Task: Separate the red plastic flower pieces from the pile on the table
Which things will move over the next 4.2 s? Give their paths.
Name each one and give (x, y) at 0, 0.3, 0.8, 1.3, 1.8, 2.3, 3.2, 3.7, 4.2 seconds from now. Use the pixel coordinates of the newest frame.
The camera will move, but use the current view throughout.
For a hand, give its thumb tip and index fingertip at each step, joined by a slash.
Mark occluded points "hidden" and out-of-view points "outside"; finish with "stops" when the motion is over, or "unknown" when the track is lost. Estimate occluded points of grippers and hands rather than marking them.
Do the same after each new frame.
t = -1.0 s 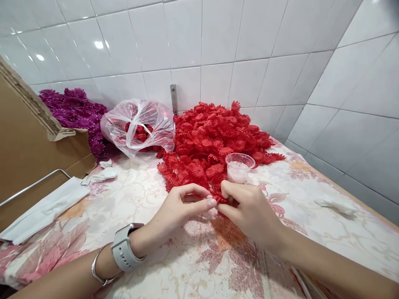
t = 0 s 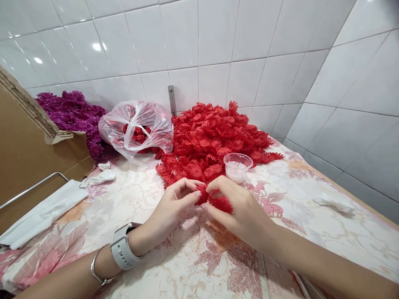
stack of red flower pieces: (204, 194) (205, 194) (205, 190) (215, 184) (207, 193) (206, 195) (211, 191) (226, 184) (202, 188)
left hand: (204, 192)/(202, 194) (202, 191)/(203, 189) (201, 190)/(197, 192) (188, 178)/(184, 184) (207, 200)/(211, 195) (201, 193)/(202, 187) (204, 192)/(199, 194) (191, 186)/(186, 180) (200, 184)/(210, 192)
right hand: (208, 200)/(208, 200) (209, 197)/(213, 202) (212, 191)/(217, 200) (217, 181)/(229, 190) (207, 185)/(210, 197) (205, 193)/(200, 195) (205, 189)/(214, 195) (214, 176)/(219, 179) (208, 190)/(208, 194)

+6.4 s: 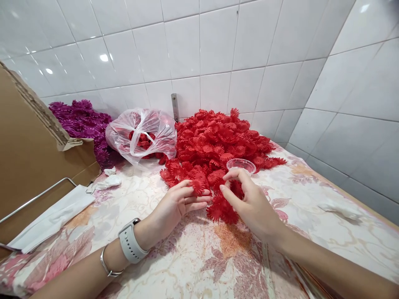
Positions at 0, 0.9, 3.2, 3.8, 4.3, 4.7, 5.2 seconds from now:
stack of red flower pieces: (233, 188) (207, 206) (232, 263) (220, 206) (222, 228) (211, 209) hidden
left hand: (198, 189)/(197, 186) (210, 200)/(201, 209) (231, 277)/(231, 280) (217, 202)/(216, 214) (217, 220)/(213, 240) (185, 179)/(186, 182) (196, 184)/(198, 184)
right hand: (223, 184)/(223, 183) (207, 206)/(214, 209) (240, 257)/(248, 276) (225, 199)/(228, 209) (226, 232)/(230, 249) (223, 205)/(220, 213) (231, 189)/(223, 188)

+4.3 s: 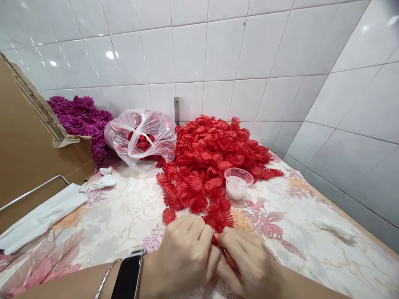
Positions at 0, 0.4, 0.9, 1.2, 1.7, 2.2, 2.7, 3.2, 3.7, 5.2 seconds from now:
stack of red flower pieces: (216, 241) (206, 220) hidden hidden hidden hidden hidden hidden hidden hidden
stack of red flower pieces: hidden hidden hidden hidden (221, 208) (226, 200) (238, 207) (221, 213) (219, 221) (223, 222)
left hand: (212, 233)/(207, 254) (182, 186)/(183, 189) (192, 193)/(195, 192) (196, 197)/(197, 197) (202, 221)/(198, 223) (187, 196)/(195, 203) (208, 212)/(215, 208) (205, 203)/(202, 202) (213, 219)/(210, 219) (219, 228)/(216, 224)
right hand: (220, 246)/(223, 264) (219, 216)/(215, 225) (228, 199)/(220, 197) (221, 198)/(217, 196) (231, 196)/(227, 200) (235, 201)/(238, 209) (234, 205)/(225, 193) (221, 211)/(215, 213) (214, 221)/(216, 222) (212, 222)/(224, 224)

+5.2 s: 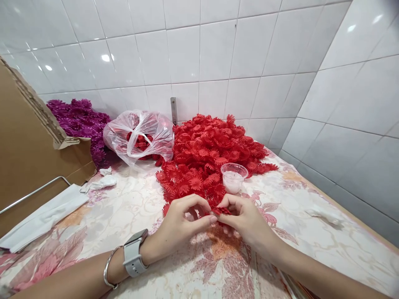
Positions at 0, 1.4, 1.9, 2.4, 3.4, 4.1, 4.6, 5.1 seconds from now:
stack of red flower pieces: (219, 213) (219, 214) (225, 196) (218, 209) (218, 201) (213, 210) (211, 203) (216, 196)
left hand: (215, 217)/(213, 215) (218, 220)/(213, 217) (201, 200)/(196, 195) (216, 217)/(214, 213) (204, 204)/(203, 198) (214, 217)/(213, 205) (208, 204)/(201, 196) (200, 203)/(205, 194)
right hand: (209, 212)/(220, 214) (208, 211)/(230, 216) (220, 190)/(218, 194) (210, 207)/(224, 212) (215, 201)/(213, 194) (207, 211)/(216, 207) (213, 201)/(209, 190) (219, 194)/(220, 186)

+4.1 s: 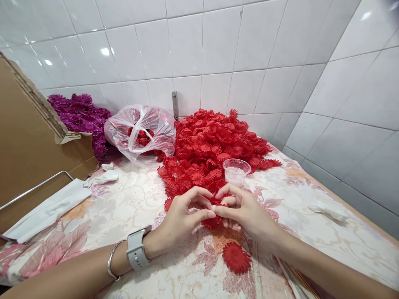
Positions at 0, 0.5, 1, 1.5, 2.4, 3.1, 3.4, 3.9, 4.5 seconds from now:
stack of red flower pieces: (215, 205) (214, 198) (219, 192) (218, 204) (213, 203) (210, 199) (210, 194) (231, 180) (218, 203)
left hand: (216, 212)/(215, 201) (210, 199)/(203, 191) (202, 198)/(207, 190) (219, 213)/(217, 212) (214, 203)/(209, 203) (205, 199)/(205, 203) (200, 193)/(194, 196) (197, 192)/(189, 196) (216, 208)/(220, 207)
right hand: (210, 206)/(218, 202) (215, 196)/(212, 185) (222, 189)/(222, 181) (211, 203)/(221, 195) (216, 199)/(217, 193) (217, 202)/(213, 196) (219, 192)/(218, 186) (231, 180)/(235, 176) (212, 204)/(227, 194)

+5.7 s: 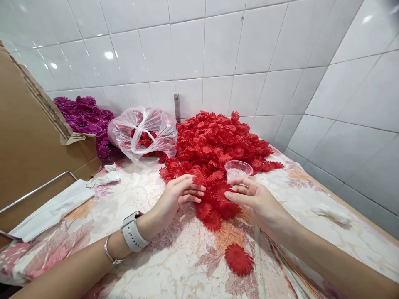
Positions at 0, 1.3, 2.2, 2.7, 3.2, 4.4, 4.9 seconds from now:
stack of red flower pieces: (222, 192) (225, 190) (219, 201) (219, 206) hidden hidden hidden
left hand: (197, 178)/(200, 182) (206, 191)/(198, 190) (217, 207)/(212, 199) (222, 210)/(218, 213) (195, 190)/(199, 185) (199, 192)/(204, 191) (201, 193)/(204, 192)
right hand: (225, 193)/(228, 186) (230, 186)/(234, 182) (217, 207)/(227, 197) (214, 212)/(219, 199) (236, 172)/(221, 176) (246, 171)/(221, 182) (244, 173)/(220, 183)

